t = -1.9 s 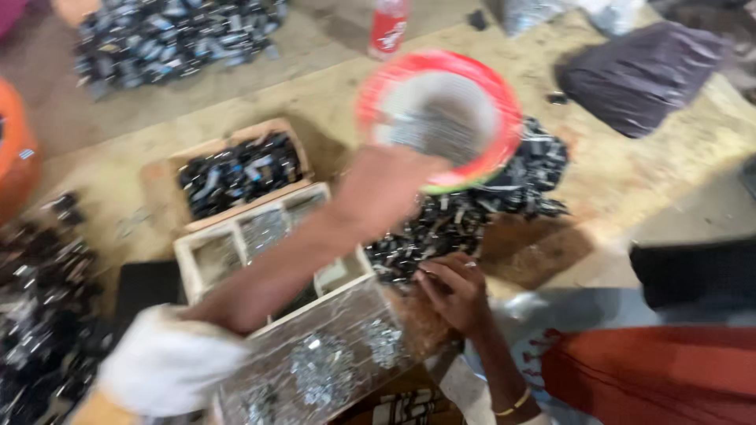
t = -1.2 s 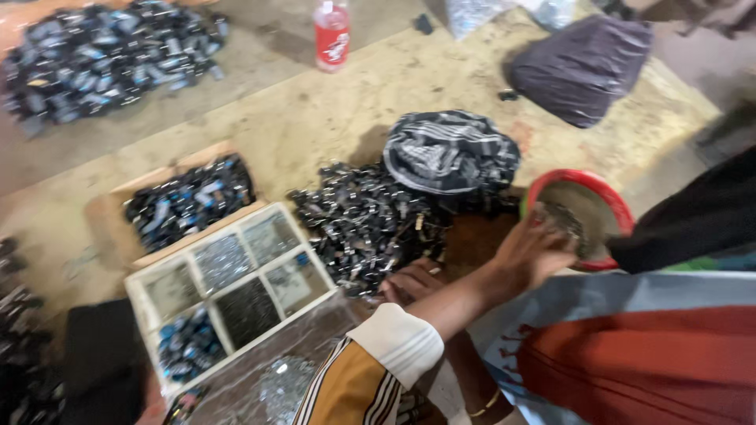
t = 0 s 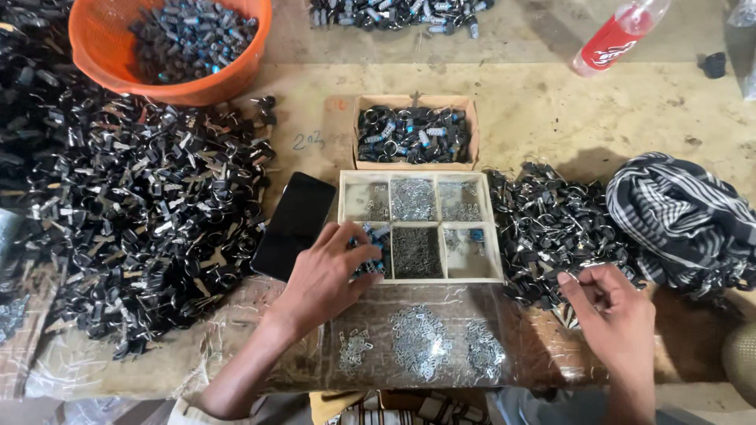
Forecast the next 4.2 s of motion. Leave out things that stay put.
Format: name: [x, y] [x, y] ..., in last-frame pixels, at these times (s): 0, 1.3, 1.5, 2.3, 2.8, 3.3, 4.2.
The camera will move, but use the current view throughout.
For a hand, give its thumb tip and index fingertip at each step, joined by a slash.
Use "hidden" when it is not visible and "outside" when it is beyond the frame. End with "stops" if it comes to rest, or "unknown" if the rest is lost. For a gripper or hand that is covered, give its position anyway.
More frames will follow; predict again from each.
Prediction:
black-headed keys on a ring: [589, 292] [448, 255] [452, 251] hidden hidden hidden hidden
left hand: [375, 276]/[374, 255] [401, 266]/[404, 247] [402, 262]/[401, 247] [400, 263]/[395, 246] [396, 263]/[396, 248] [397, 264]/[395, 250] [396, 262]/[390, 240]
right hand: [567, 281]/[577, 288] [427, 254]/[424, 245] [425, 249]/[426, 241] [417, 254]/[408, 246] [430, 241]/[423, 226] [423, 250]/[419, 238] [424, 256]/[411, 241]

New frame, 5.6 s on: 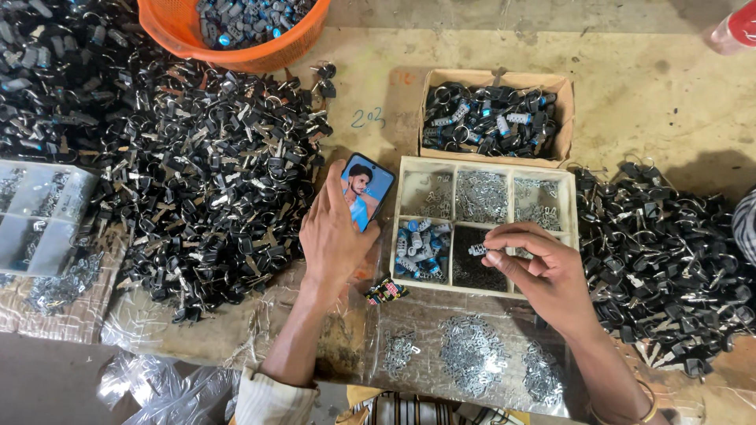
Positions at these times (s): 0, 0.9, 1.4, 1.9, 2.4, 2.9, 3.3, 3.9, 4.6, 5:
black smartphone: [358, 201] [344, 211] stops
grey lock cylinder with blue cap: [480, 249] [472, 258] [472, 258] [469, 259] [466, 264] [465, 265] [465, 263] [466, 259] stops
left hand: [374, 225]/[337, 163] [462, 271]/[462, 246] [465, 272]/[463, 249] [462, 271]/[460, 250] [465, 274]/[459, 258] [464, 274]/[460, 259] [464, 273]/[461, 258] [461, 268]/[460, 253] stops
right hand: [496, 260]/[488, 244] [482, 270]/[481, 250] [493, 263]/[490, 251] [494, 254]/[489, 243] [479, 265]/[469, 259] [475, 269]/[466, 254] [480, 269]/[470, 257] [480, 261]/[473, 249] [490, 254]/[481, 240] [491, 264]/[486, 251]

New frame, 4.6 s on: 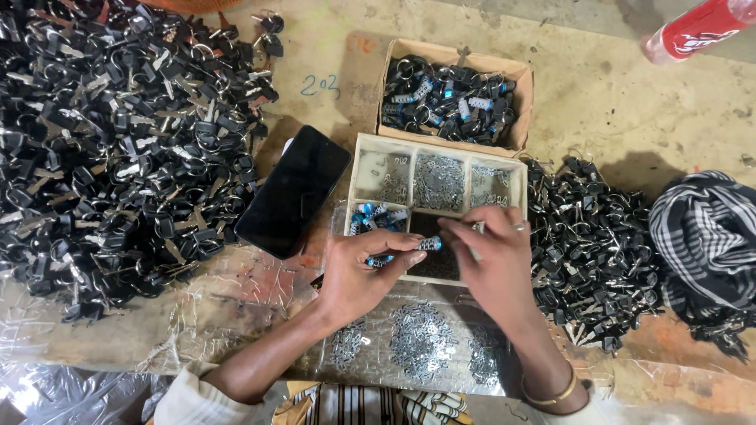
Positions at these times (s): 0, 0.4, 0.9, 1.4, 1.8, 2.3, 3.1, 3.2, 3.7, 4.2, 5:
grey lock cylinder with blue cap: [429, 244] [427, 246] [423, 249] [428, 249] [430, 250] [420, 251] [388, 301] [369, 316] [358, 380] [398, 382] [410, 408]
left hand: [415, 255]/[413, 241] [416, 256]/[413, 242] [417, 259]/[414, 244] [416, 257]/[413, 244] [416, 260]/[413, 246] [413, 260]/[411, 245] [372, 315]/[366, 300] [356, 329]/[350, 316] [351, 394]/[343, 376] [390, 394]/[386, 377] [399, 420]/[400, 404]
right hand: [445, 244]/[437, 230] [445, 253]/[441, 241] [440, 253]/[436, 239] [442, 250]/[442, 242] [443, 241]/[444, 238] [435, 254]/[428, 240] [419, 367]/[428, 356] [384, 379]/[393, 350] [385, 396]/[383, 377] [416, 390]/[421, 378] [451, 393]/[451, 371]

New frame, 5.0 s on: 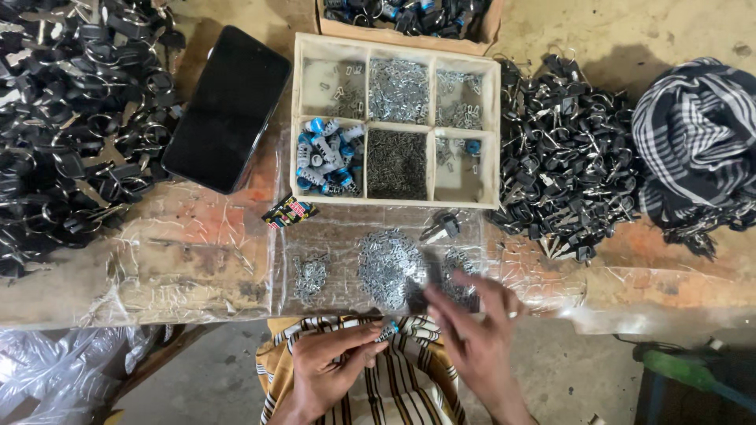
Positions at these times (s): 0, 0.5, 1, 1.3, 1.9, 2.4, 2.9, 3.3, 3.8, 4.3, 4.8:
grey lock cylinder with blue cap: [387, 332] [372, 319] [371, 318] [372, 314] [379, 315] [337, 308] [351, 305] [326, 302] [344, 306] [364, 309] [353, 313]
left hand: [377, 344]/[377, 329] [363, 333]/[360, 318] [364, 332]/[359, 315] [366, 331]/[360, 313] [374, 327]/[367, 311] [331, 322]/[324, 306] [343, 322]/[339, 302] [323, 320]/[314, 305] [338, 324]/[333, 307] [359, 325]/[353, 306] [347, 328]/[344, 309]
right hand: [428, 314]/[426, 294] [422, 324]/[426, 299] [419, 331]/[434, 292] [433, 322]/[435, 313] [391, 321]/[400, 311] [376, 326]/[364, 307] [360, 313]/[367, 301] [352, 293]/[339, 271] [374, 327]/[369, 320] [373, 319]/[384, 305] [364, 326]/[362, 307]

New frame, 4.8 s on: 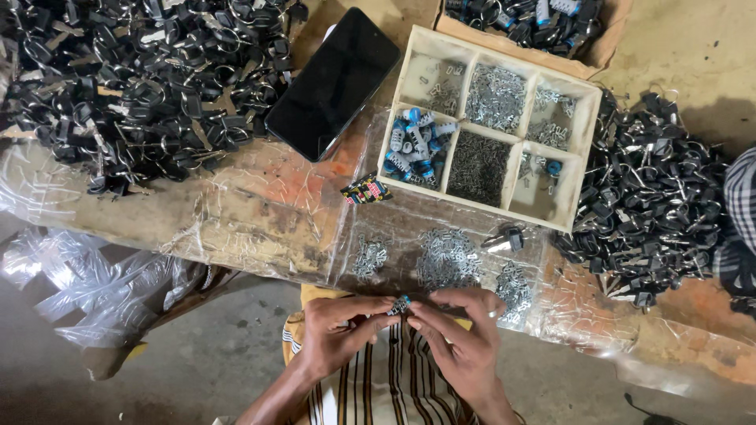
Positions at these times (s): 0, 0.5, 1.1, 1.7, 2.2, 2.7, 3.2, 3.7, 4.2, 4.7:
grey lock cylinder with blue cap: [399, 306] [381, 297] [379, 296] [347, 292] [380, 298] [399, 301] [385, 300] [390, 299] [410, 303] [419, 311]
left hand: [388, 319]/[390, 300] [373, 309]/[373, 293] [371, 308]/[371, 290] [342, 306]/[337, 294] [372, 312]/[370, 295] [391, 317]/[388, 299] [378, 315]/[373, 300] [382, 314]/[378, 297] [403, 320]/[401, 301] [400, 327]/[404, 314]
right hand: [409, 320]/[414, 301] [419, 340]/[421, 333] [382, 303]/[380, 295] [377, 318]/[387, 289] [414, 312]/[410, 300] [408, 311]/[418, 303] [411, 318]/[417, 300] [410, 318]/[419, 299] [443, 315]/[444, 306] [425, 332]/[434, 322]

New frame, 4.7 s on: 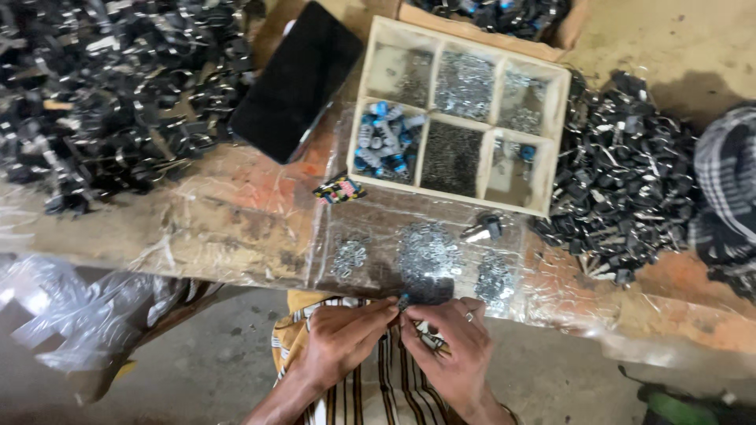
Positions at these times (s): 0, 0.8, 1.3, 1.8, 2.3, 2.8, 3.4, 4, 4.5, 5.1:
grey lock cylinder with blue cap: [403, 303] [389, 307] [391, 300] [398, 298] [388, 295] [395, 295] [403, 304] [395, 306] [393, 302] [415, 299]
black-headed keys on a ring: [483, 228] [483, 228] [483, 228] [483, 228] [483, 228] [483, 228] [483, 228] [533, 257] [453, 293] [672, 121]
left hand: [386, 321]/[389, 308] [378, 320]/[375, 305] [384, 316]/[378, 299] [388, 312]/[384, 296] [382, 310]/[374, 293] [388, 311]/[382, 295] [382, 324]/[391, 314] [394, 314]/[393, 295] [392, 307]/[393, 288] [405, 319]/[395, 299]
right hand: [410, 324]/[418, 314] [447, 331]/[474, 300] [449, 323]/[456, 318] [404, 314]/[419, 296] [415, 319]/[427, 307] [433, 309]/[435, 301] [409, 325]/[417, 290] [527, 261]/[546, 243] [446, 300]/[453, 280] [446, 320]/[426, 304]

